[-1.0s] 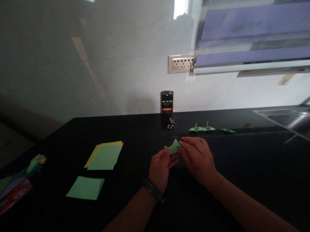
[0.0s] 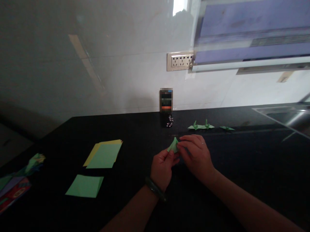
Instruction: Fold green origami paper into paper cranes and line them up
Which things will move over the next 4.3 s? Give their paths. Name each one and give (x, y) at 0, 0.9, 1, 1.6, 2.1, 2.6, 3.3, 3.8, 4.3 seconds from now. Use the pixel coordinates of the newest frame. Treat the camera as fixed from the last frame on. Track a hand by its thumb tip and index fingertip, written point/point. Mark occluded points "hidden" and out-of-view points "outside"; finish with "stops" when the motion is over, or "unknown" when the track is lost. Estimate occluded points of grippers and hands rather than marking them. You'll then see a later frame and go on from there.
partly folded green origami paper: (174, 146) (176, 146) (177, 146) (177, 146) (177, 146) (176, 147) (175, 145) (174, 146) (176, 152)
left hand: (176, 149)/(180, 148) (180, 153)/(180, 147) (179, 154)/(180, 147) (171, 148)/(175, 147) (170, 146)/(175, 148) (169, 145)/(175, 147) (169, 146)/(173, 146) (174, 150)/(176, 146) (177, 156)/(178, 148)
right hand: (181, 146)/(178, 146) (178, 153)/(176, 153) (178, 153)/(174, 152) (177, 150)/(173, 154) (176, 152)/(173, 156) (177, 156)/(171, 153) (181, 155)/(170, 152) (178, 156)/(170, 150) (179, 154)/(174, 156)

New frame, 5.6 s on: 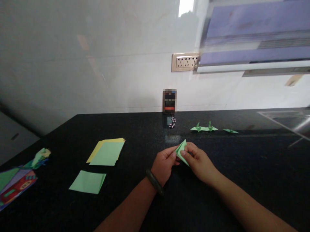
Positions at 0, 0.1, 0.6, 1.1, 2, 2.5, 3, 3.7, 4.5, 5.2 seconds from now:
partly folded green origami paper: (182, 151) (182, 152) (183, 152) (182, 157) (176, 155) (179, 156) (175, 153) (177, 157) (179, 160) (175, 158)
left hand: (179, 152)/(182, 147) (179, 153)/(182, 146) (180, 152)/(183, 147) (182, 155)/(185, 153) (176, 150)/(179, 150) (176, 153)/(177, 145) (173, 150)/(177, 151) (176, 151)/(179, 157) (178, 154)/(182, 154) (177, 156)/(177, 155)
right hand: (181, 151)/(180, 158) (180, 152)/(179, 158) (180, 153)/(175, 153) (180, 156)/(180, 159) (180, 153)/(179, 153) (179, 154)/(180, 161) (180, 150)/(180, 155) (178, 153)/(178, 158) (180, 151)/(181, 155) (179, 155)/(177, 154)

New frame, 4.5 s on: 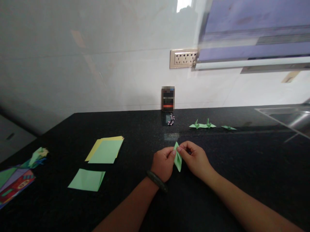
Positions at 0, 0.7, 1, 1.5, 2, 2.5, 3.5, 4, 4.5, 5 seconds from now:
partly folded green origami paper: (177, 157) (174, 154) (172, 151) (178, 158) (177, 157) (170, 152) (176, 151) (172, 150) (173, 155) (175, 155)
left hand: (176, 151)/(180, 151) (176, 153)/(175, 152) (171, 149)/(171, 147) (176, 150)/(178, 149) (174, 149)/(176, 146) (166, 144)/(168, 141) (171, 147)/(173, 143) (166, 143)/(168, 141) (176, 151)/(175, 148) (176, 151)/(175, 151)
right hand: (179, 148)/(180, 152) (178, 152)/(175, 151) (177, 154)/(177, 153) (178, 152)/(180, 159) (175, 156)/(181, 163) (178, 159)/(179, 164) (173, 154)/(178, 162) (174, 155)/(178, 165) (181, 160)/(174, 158) (178, 152)/(179, 154)

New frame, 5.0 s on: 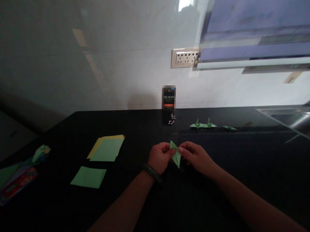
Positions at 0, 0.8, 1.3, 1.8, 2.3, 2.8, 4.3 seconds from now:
partly folded green origami paper: (175, 154) (174, 151) (178, 156) (180, 160) (181, 159) (180, 160) (180, 156)
left hand: (177, 150)/(176, 150) (175, 146)/(173, 148) (180, 152)/(178, 154) (181, 156)/(180, 159) (182, 156)/(180, 159) (182, 155)/(180, 158) (183, 154)/(183, 163)
right hand: (179, 151)/(179, 153) (173, 158)/(177, 161) (178, 149)/(178, 150) (177, 150)/(181, 156) stops

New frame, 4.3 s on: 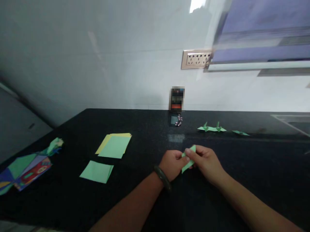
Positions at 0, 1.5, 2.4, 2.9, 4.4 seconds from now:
partly folded green origami paper: (188, 159) (191, 154) (185, 149) stops
left hand: (192, 157)/(191, 166) (194, 161)/(189, 151) (190, 153)/(190, 149) (186, 149)/(190, 150) (188, 151)/(189, 143)
right hand: (186, 152)/(190, 160) (191, 145)/(195, 155) (188, 151)/(188, 149) (192, 149)/(187, 144) (191, 146)/(189, 137)

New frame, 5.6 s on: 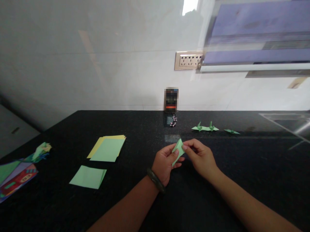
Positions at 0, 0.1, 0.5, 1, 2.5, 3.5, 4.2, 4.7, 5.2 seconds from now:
left hand: (181, 150)/(181, 145) (179, 149)/(180, 144) (183, 153)/(184, 146) (184, 155)/(186, 148) (174, 153)/(182, 144) (186, 158)/(188, 150) (181, 151)/(183, 145) (171, 143)/(179, 144) (174, 144)/(180, 144)
right hand: (184, 146)/(182, 147) (184, 146)/(182, 147) (184, 145)/(183, 150) (186, 145)/(186, 150) (183, 149)/(186, 146) (185, 152)/(184, 154) (181, 157)/(174, 155) (178, 160)/(169, 152) (186, 153)/(185, 149)

